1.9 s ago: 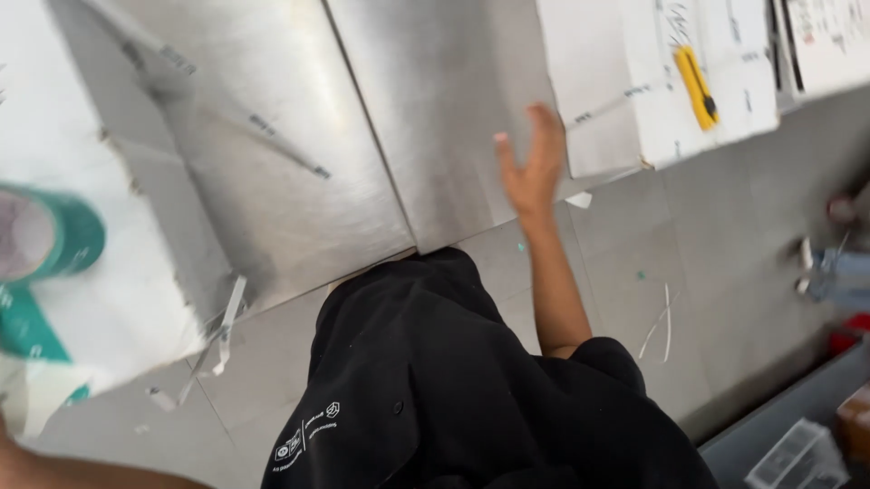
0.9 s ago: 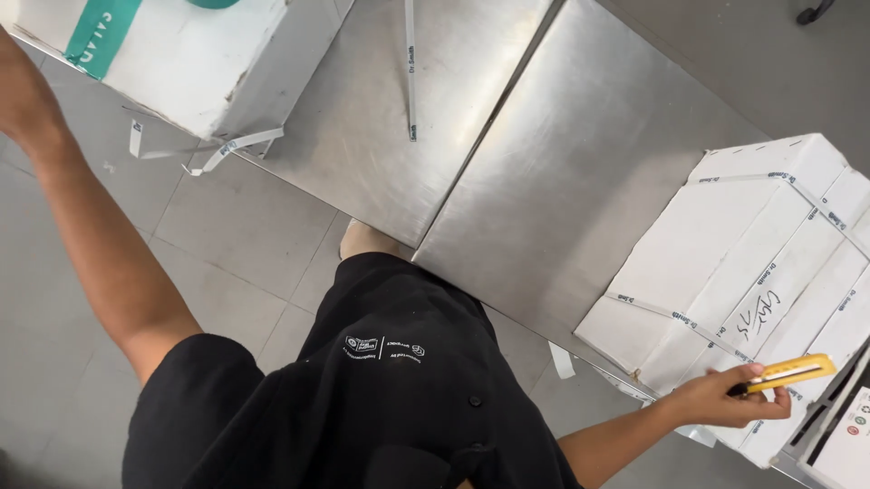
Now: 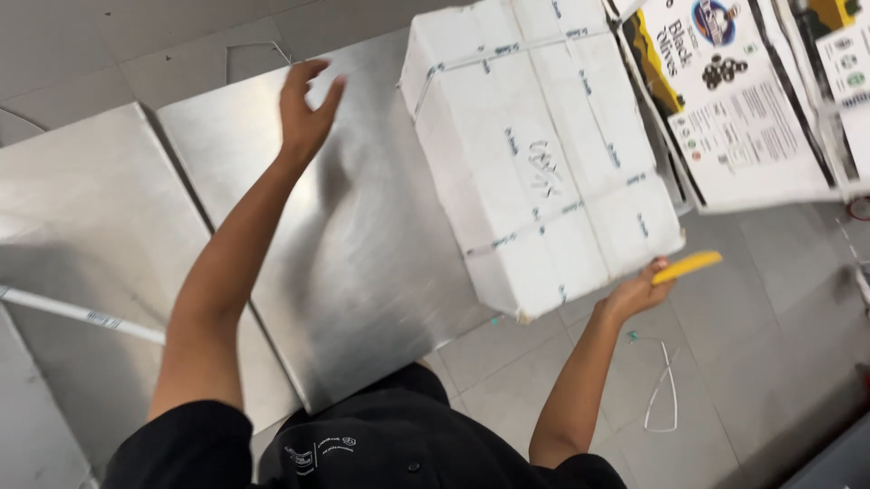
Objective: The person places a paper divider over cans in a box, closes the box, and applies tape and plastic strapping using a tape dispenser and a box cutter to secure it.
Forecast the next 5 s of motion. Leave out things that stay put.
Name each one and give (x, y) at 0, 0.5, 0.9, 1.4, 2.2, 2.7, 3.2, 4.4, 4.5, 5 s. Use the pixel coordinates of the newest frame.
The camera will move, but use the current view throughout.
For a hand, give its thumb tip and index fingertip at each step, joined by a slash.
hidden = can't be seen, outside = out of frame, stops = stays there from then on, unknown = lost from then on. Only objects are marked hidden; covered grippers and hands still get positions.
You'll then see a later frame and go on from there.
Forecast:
yellow box cutter: (684, 268) (703, 238) (675, 277) (618, 341) (577, 312) (561, 311) (525, 301) (426, 380) (409, 392) (359, 401)
white cardboard box with handwriting: (541, 156) (527, 142) (496, 160) (443, 236) (380, 261) (370, 254) (356, 247) (366, 250) stops
printed plastic strap, short loop: (578, 205) (562, 201) (525, 230) (462, 305) (415, 348) (398, 341) (366, 370) (361, 429) (352, 435) (311, 459)
printed plastic strap, short loop: (523, 46) (506, 56) (491, 65) (414, 119) (358, 139) (315, 154) hidden hidden hidden hidden
printed plastic strap, long loop: (513, 143) (489, 134) (452, 158) (394, 238) (321, 288) (305, 276) (293, 298) (288, 318) stops
printed plastic strap, long loop: (602, 129) (564, 89) (513, 131) (477, 223) (438, 251) (408, 216) (401, 258) (394, 268) stops
left hand: (341, 82)/(325, 65) (422, 45)/(411, 43) (424, 44)/(410, 31) (329, 109)/(325, 112) (362, 450)/(323, 426) (345, 454)/(304, 440) (305, 410)/(276, 394) (336, 333)/(331, 330) (340, 336)/(337, 332) (340, 339)/(340, 336)
right hand: (660, 259)/(653, 256) (688, 239)/(670, 217) (654, 266)/(643, 247) (603, 318)/(588, 296) (558, 308)/(541, 302) (541, 316)/(536, 304) (516, 292)/(516, 284) (444, 361)/(434, 325) (429, 370)/(424, 333) (386, 382)/(378, 352)

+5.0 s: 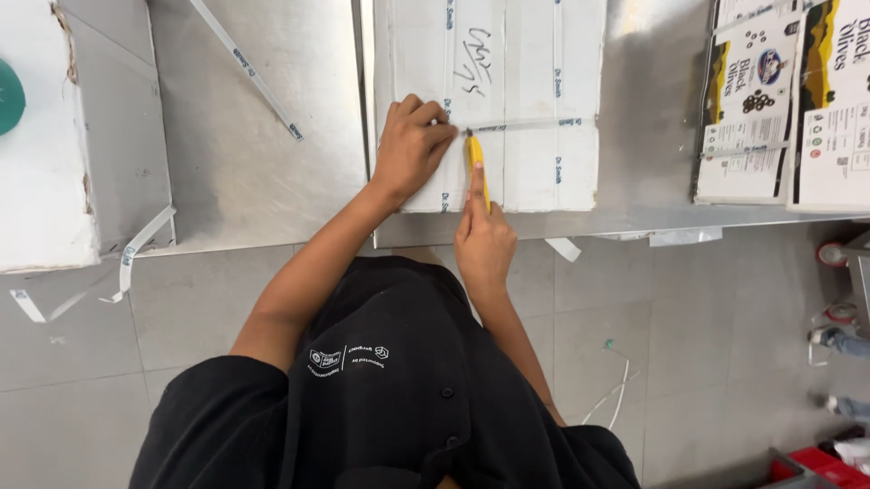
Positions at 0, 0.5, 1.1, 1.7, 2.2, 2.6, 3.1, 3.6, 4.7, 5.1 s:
yellow box cutter: (477, 166) (468, 157) (471, 162) (470, 163) (470, 163) (630, 195) (626, 180) (628, 117) outside outside
printed plastic strap, short loop: (487, 128) (480, 128) (480, 129) (480, 131) (468, 102) stops
left hand: (451, 136)/(454, 132) (440, 137)/(448, 134) (441, 130)/(444, 130) (441, 133)/(446, 132) (420, 107)/(421, 103) (493, 167)/(487, 152) (526, 178)/(509, 184) outside outside outside
right hand: (469, 198)/(481, 160) (464, 192)/(473, 151) (465, 197)/(474, 156) (467, 199)/(475, 158) (471, 198)/(480, 162) (612, 221)/(642, 199) (630, 202)/(635, 174) (629, 148)/(625, 123) (525, 9)/outside (522, 9)/outside

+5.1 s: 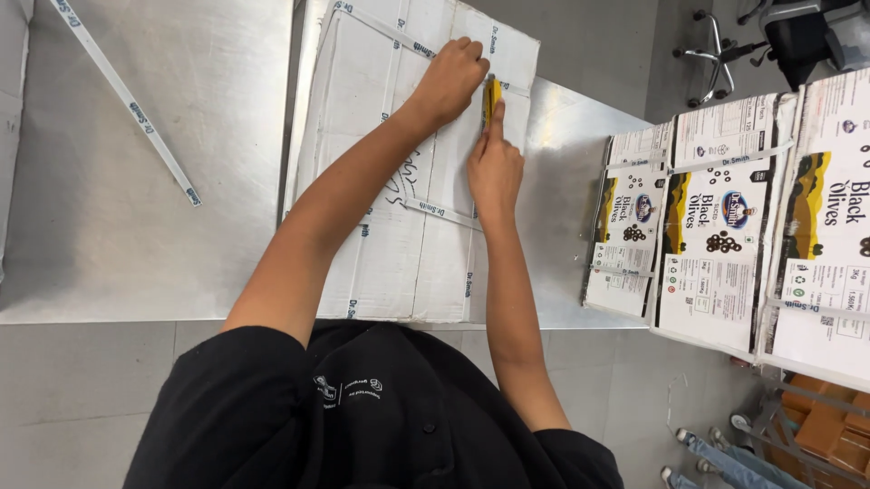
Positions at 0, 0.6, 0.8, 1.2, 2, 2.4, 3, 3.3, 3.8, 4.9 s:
printed plastic strap, short loop: (427, 52) (418, 51) (417, 52) (476, 57) (476, 65) (476, 66) (481, 72) stops
left hand: (461, 77)/(475, 74) (458, 75)/(472, 69) (459, 74)/(473, 64) (448, 45)/(458, 36) (457, 56)/(456, 45) (455, 55)/(458, 49) (453, 59)/(458, 53) (457, 60)/(461, 53) (455, 57)/(460, 51) (451, 61)/(448, 57)

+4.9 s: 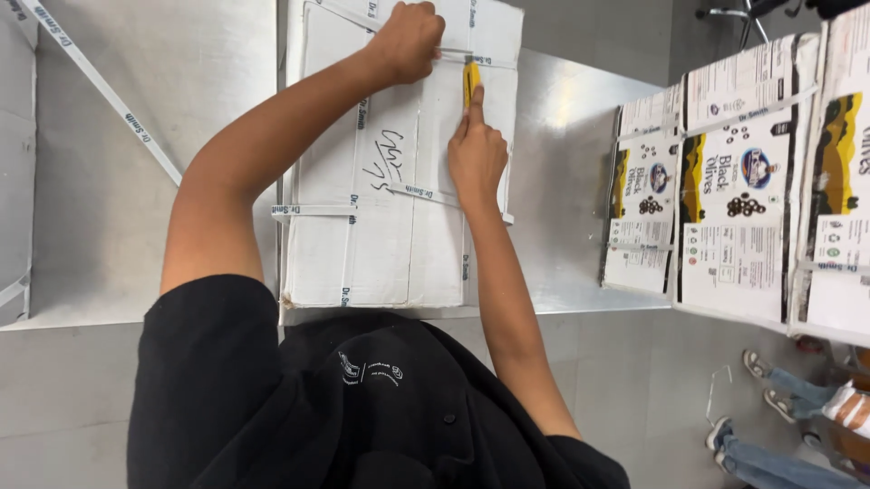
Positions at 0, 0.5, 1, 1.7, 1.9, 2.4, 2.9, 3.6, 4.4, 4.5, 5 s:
yellow box cutter: (472, 86) (487, 81) (548, 142) (460, 211) (443, 212) (417, 220) (311, 264) (316, 251) (326, 244) (327, 241) (343, 241)
printed plastic strap, short loop: (455, 54) (395, 118) stops
printed plastic strap, long loop: (362, 129) (362, 129) (362, 129) (264, 221) (228, 237) (185, 248) (227, 231) (279, 222) (299, 220) (304, 216) (306, 215)
right hand: (467, 110)/(481, 79) (488, 108)/(505, 74) (545, 161)/(544, 148) (462, 234)/(459, 215) (447, 239)/(445, 217) (423, 245)/(420, 224) (333, 277)/(325, 247) (347, 266)/(319, 246) (358, 260)/(330, 238) (361, 258)/(333, 236) (372, 257)/(345, 237)

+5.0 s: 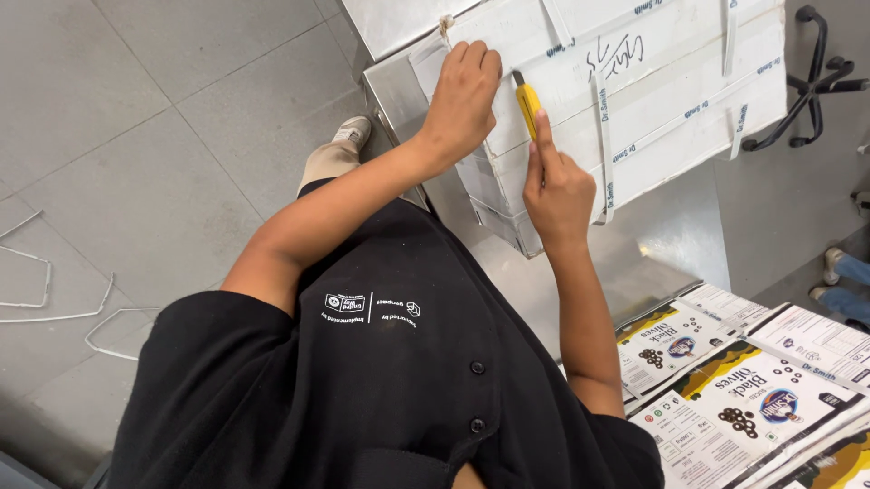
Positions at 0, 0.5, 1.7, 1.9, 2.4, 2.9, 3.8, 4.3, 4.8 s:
yellow box cutter: (529, 110) (565, 111) (584, 125) (579, 127) (556, 109) (549, 111) (550, 128) (608, 150) (606, 179)
printed plastic strap, long loop: (544, 57) (421, 69) hidden hidden hidden hidden hidden outside outside
printed plastic strap, long loop: (659, 129) (659, 129) (628, 17) (626, 21) (600, 39) (558, 50) (552, 83) (486, 62) outside
left hand: (473, 95)/(490, 81) (420, 53)/(413, 40) (518, 101)/(512, 86) (516, 95)/(513, 76) (508, 103)/(509, 95) (501, 118)/(508, 97) (504, 123)/(510, 102) (388, 90)/(376, 84) (376, 90)/(365, 76)
right hand: (534, 144)/(541, 106) (557, 148)/(572, 116) (578, 153)/(597, 123) (575, 155)/(593, 124) (560, 145)/(568, 111) (554, 146)/(556, 112) (553, 159)/(558, 123) (606, 169)/(602, 150) (605, 195)/(594, 179)

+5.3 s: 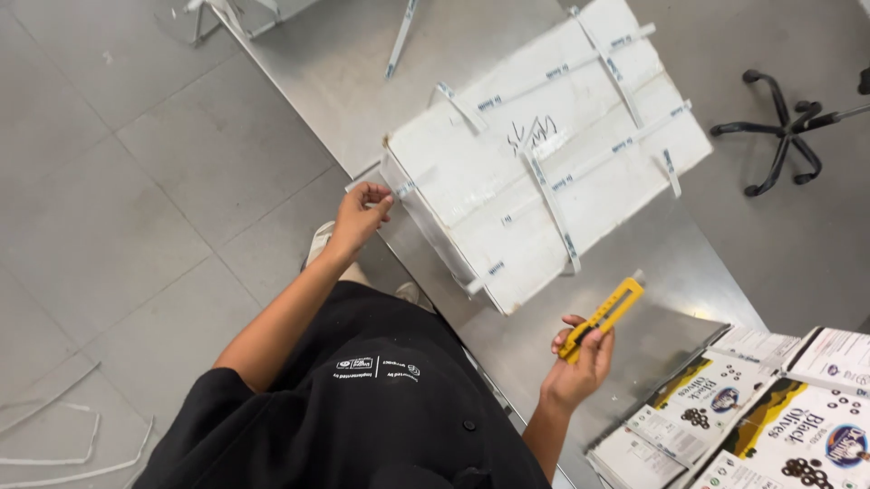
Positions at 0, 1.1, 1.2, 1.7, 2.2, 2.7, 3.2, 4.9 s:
yellow box cutter: (602, 318) (386, 140) (394, 132) (404, 128) (424, 122) stops
left hand: (389, 198)/(388, 194) (316, 152)/(318, 151) (316, 157)/(317, 156) (323, 154)/(326, 154) (339, 170)/(342, 169) (351, 176)/(354, 174) (340, 184)/(342, 183) (363, 112)/(359, 100)
right hand: (601, 332)/(596, 311) (392, 164)/(395, 168) (398, 159)/(403, 162) (389, 170)/(411, 163) (408, 327)/(404, 332) (379, 368)/(370, 360) (374, 341)/(398, 335) (559, 205)/(598, 233)

